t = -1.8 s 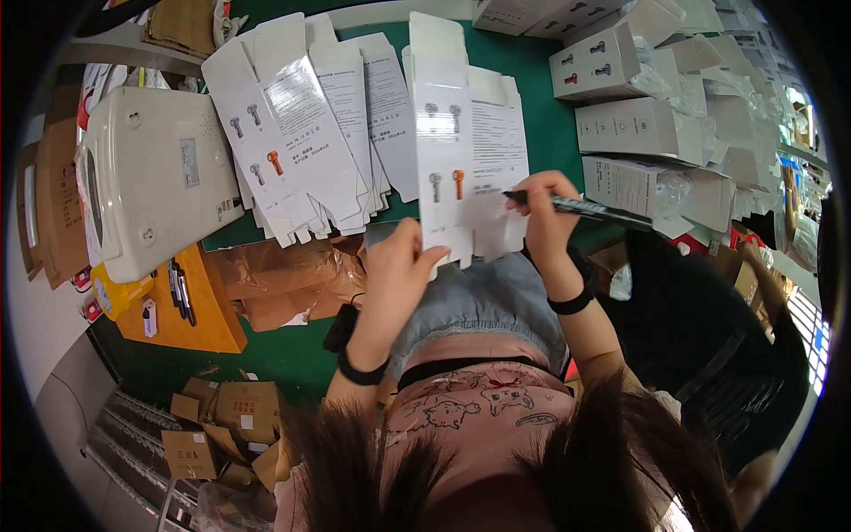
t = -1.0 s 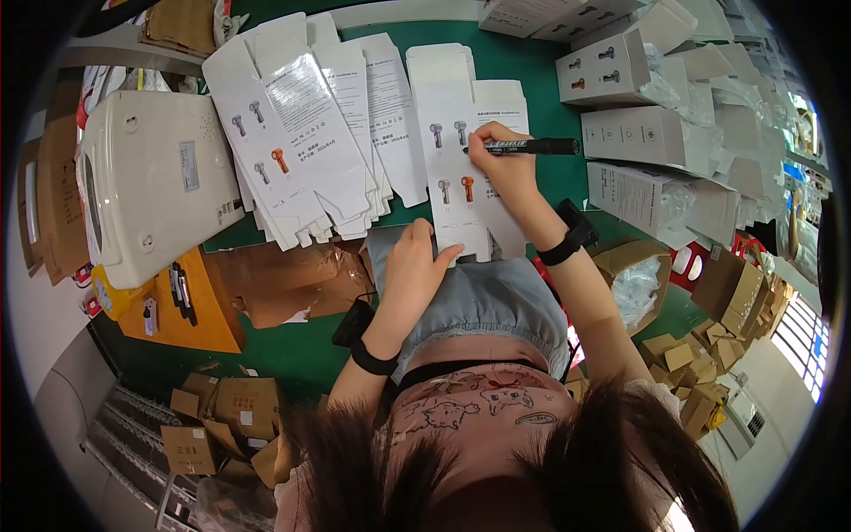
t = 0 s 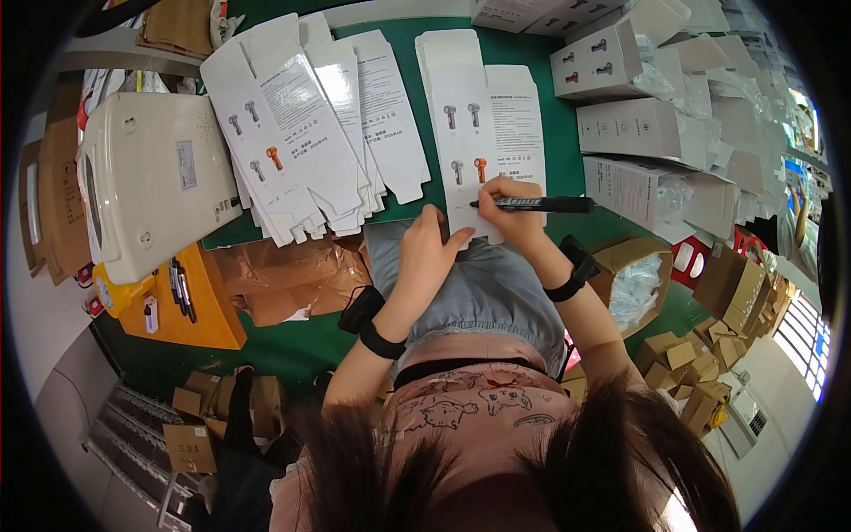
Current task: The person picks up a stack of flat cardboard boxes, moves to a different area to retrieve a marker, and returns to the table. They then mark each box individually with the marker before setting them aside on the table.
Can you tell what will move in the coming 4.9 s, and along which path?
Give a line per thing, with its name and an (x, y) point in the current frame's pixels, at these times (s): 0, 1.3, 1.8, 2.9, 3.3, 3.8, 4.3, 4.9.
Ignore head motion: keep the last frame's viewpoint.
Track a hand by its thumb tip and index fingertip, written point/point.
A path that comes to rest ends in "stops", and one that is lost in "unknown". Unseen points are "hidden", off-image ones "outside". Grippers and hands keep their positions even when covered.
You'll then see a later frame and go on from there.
black marker: (535, 203) (573, 159) (538, 132) (537, 206) (520, 208) (553, 200) (580, 159) (535, 140)
flat white printed box: (487, 137) (287, 134) (290, 132) (290, 132) (290, 132) (290, 132) hidden hidden
flat white printed box: hidden (483, 141) (483, 141) (483, 141) (483, 141) (483, 141) (274, 136) (269, 132)
left hand: (466, 228)/(440, 222) (272, 238)/(257, 234) (461, 233)/(441, 221) (460, 225)/(440, 222) (461, 223)/(442, 222) (456, 223)/(441, 218) (277, 238)/(257, 224) (462, 228)/(444, 225)
right hand: (482, 189)/(486, 194) (526, 140)/(523, 149) (485, 122)/(488, 128) (483, 192)/(486, 195) (467, 200)/(473, 200) (500, 184)/(499, 190) (542, 116)/(537, 114) (487, 125)/(490, 127)

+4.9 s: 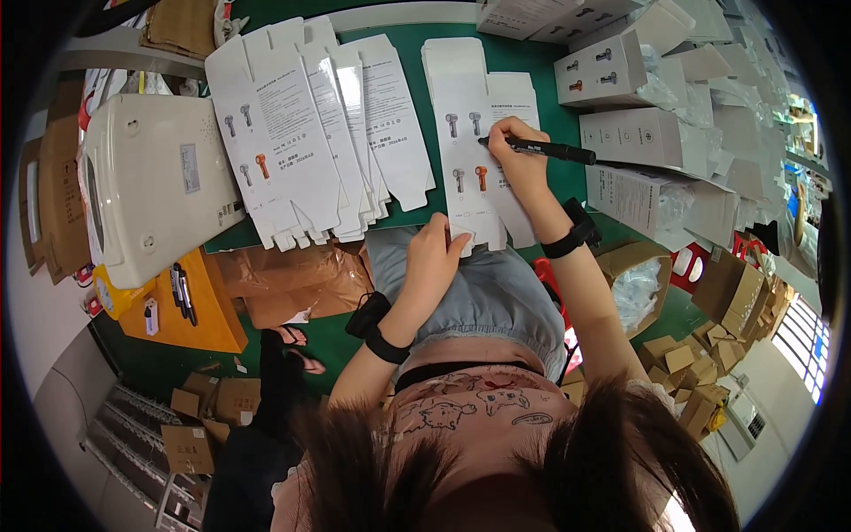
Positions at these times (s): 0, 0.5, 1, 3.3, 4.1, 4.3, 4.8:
black marker: (539, 148) (544, 150) (526, 220) (599, 177) (539, 147) (544, 157) (558, 182)
flat white printed box: (479, 148) (479, 148) (479, 148) (279, 138) (272, 137) stops
left hand: (466, 234)/(448, 231) (467, 233)/(447, 234) (466, 231)/(445, 231) (283, 244)/(268, 231) (472, 236)/(452, 234) stops
right hand: (491, 132)/(494, 134) (498, 134)/(500, 137) (480, 206)/(483, 208) (565, 147)/(556, 153) (496, 131)/(492, 139) unknown

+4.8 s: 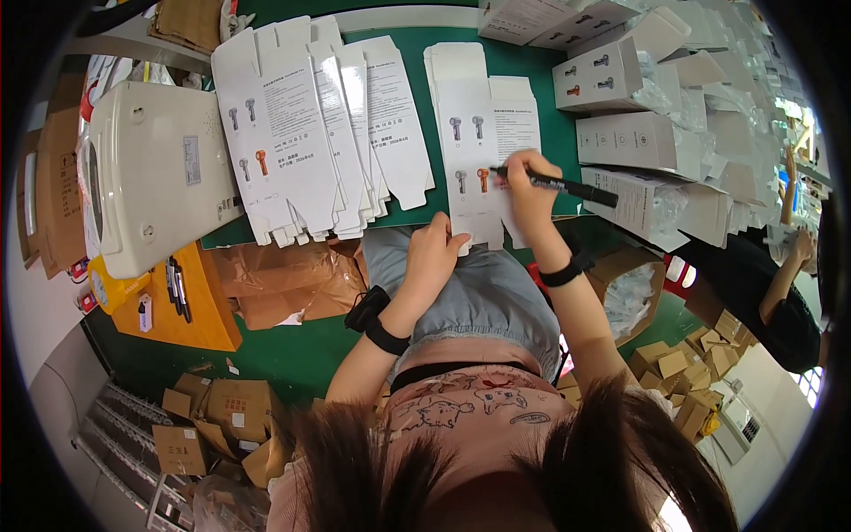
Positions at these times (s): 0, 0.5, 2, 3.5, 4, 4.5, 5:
black marker: (555, 184) (519, 222) (532, 144) (584, 193) (536, 143) (535, 142) (522, 218)
flat white printed box: hidden hidden (477, 151) (480, 151) (274, 138) stops
left hand: (467, 234)/(446, 235) (466, 234)/(446, 233) (469, 242)/(449, 236) (434, 239)/(421, 240) (358, 230)/(329, 220) (468, 234)/(450, 228) (465, 230)/(447, 229)
right hand: (507, 161)/(502, 168) (478, 207)/(481, 208) (489, 134)/(488, 141) (536, 170)/(529, 180) (491, 130)/(490, 139) (493, 132)/(491, 141) (480, 208)/(483, 210)

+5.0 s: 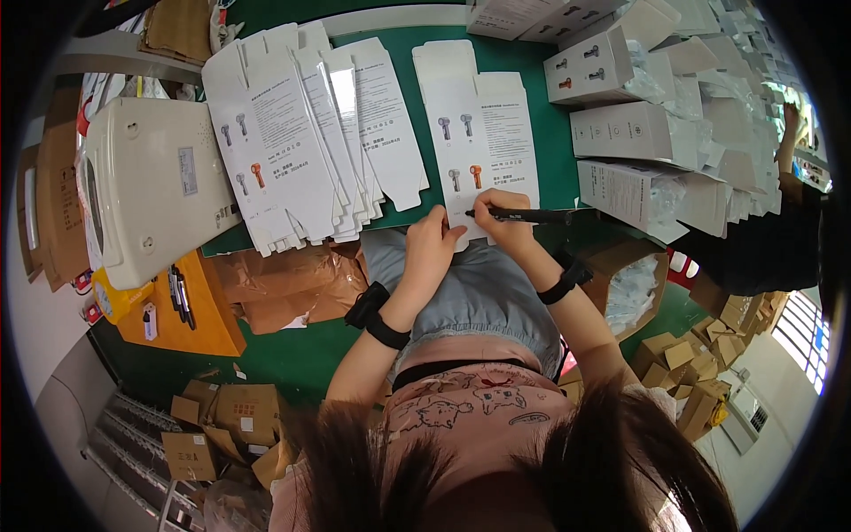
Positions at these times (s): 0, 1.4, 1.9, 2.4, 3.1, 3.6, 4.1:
black marker: (519, 214) (525, 142) (545, 173) (512, 214) (587, 164) (527, 141) (543, 152)
flat white printed box: hidden (477, 144) (477, 144) (477, 144) (276, 135) stops
left hand: (462, 228)/(444, 228) (440, 243)/(418, 236) (459, 233)/(442, 231) (460, 231)/(441, 232) (268, 255)/(253, 238) (456, 238)/(439, 228) (463, 232)/(445, 227)
right hand: (476, 207)/(478, 208) (482, 128)/(480, 137) (492, 157)/(490, 164) (471, 203)/(473, 206) (553, 138)/(544, 146) (484, 129)/(482, 135) (497, 135)/(494, 143)

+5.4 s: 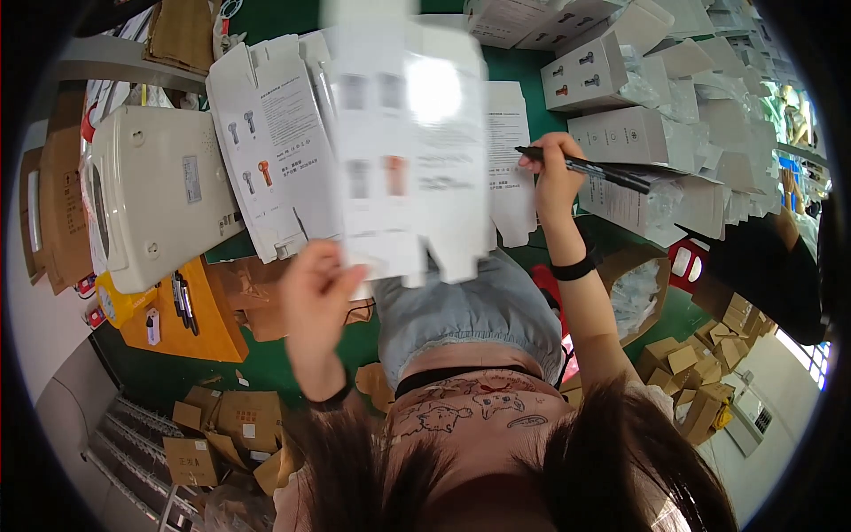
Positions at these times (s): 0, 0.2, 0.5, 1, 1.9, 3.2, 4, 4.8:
black marker: (585, 168) (545, 147) (524, 145) (541, 160) (522, 215) (525, 149) (512, 217) (586, 172)
flat white printed box: (406, 144) (261, 147) (269, 146) (269, 146) (269, 146) hidden hidden hidden
flat white printed box: hidden hidden hidden hidden hidden (476, 151) (476, 151) (290, 151)
left hand: (362, 265)/(349, 256) (274, 258)/(255, 257) (405, 246)/(386, 232) (459, 241)/(443, 235) (455, 237)/(441, 233) (460, 242)/(444, 231) (458, 235)/(440, 227) (283, 267)/(259, 251)
right hand: (545, 139)/(538, 147) (502, 131)/(499, 139) (482, 134)/(480, 141) (495, 144)/(492, 152) (479, 201)/(480, 207) (483, 136)/(481, 144) (471, 208)/(473, 209) (551, 143)/(544, 152)

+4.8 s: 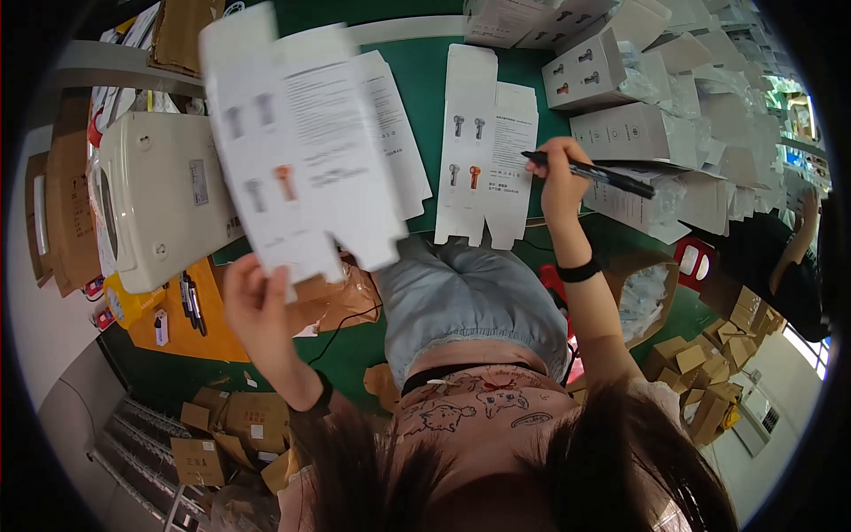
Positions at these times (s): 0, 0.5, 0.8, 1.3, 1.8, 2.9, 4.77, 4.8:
black marker: (589, 172) (532, 156) (533, 156) (512, 220) (512, 218) (532, 155) (560, 162) (554, 160)
flat white printed box: (299, 153) (270, 154) (270, 154) (270, 154) (270, 154) hidden hidden hidden
flat white printed box: hidden hidden hidden hidden hidden (481, 150) (253, 144) (253, 148)
left hand: (292, 264)/(269, 249) (446, 241)/(432, 225) (451, 234)/(435, 226) (456, 235)/(440, 229) (454, 235)/(439, 228) (446, 244)/(433, 223) (264, 265)/(242, 260) (258, 264)/(236, 261)
right hand: (555, 144)/(547, 153) (493, 137)/(491, 142) (493, 137)/(491, 142) (471, 208)/(474, 211) (473, 204)/(477, 207) (492, 136)/(492, 141) (530, 143)/(524, 148) (521, 141)/(516, 147)

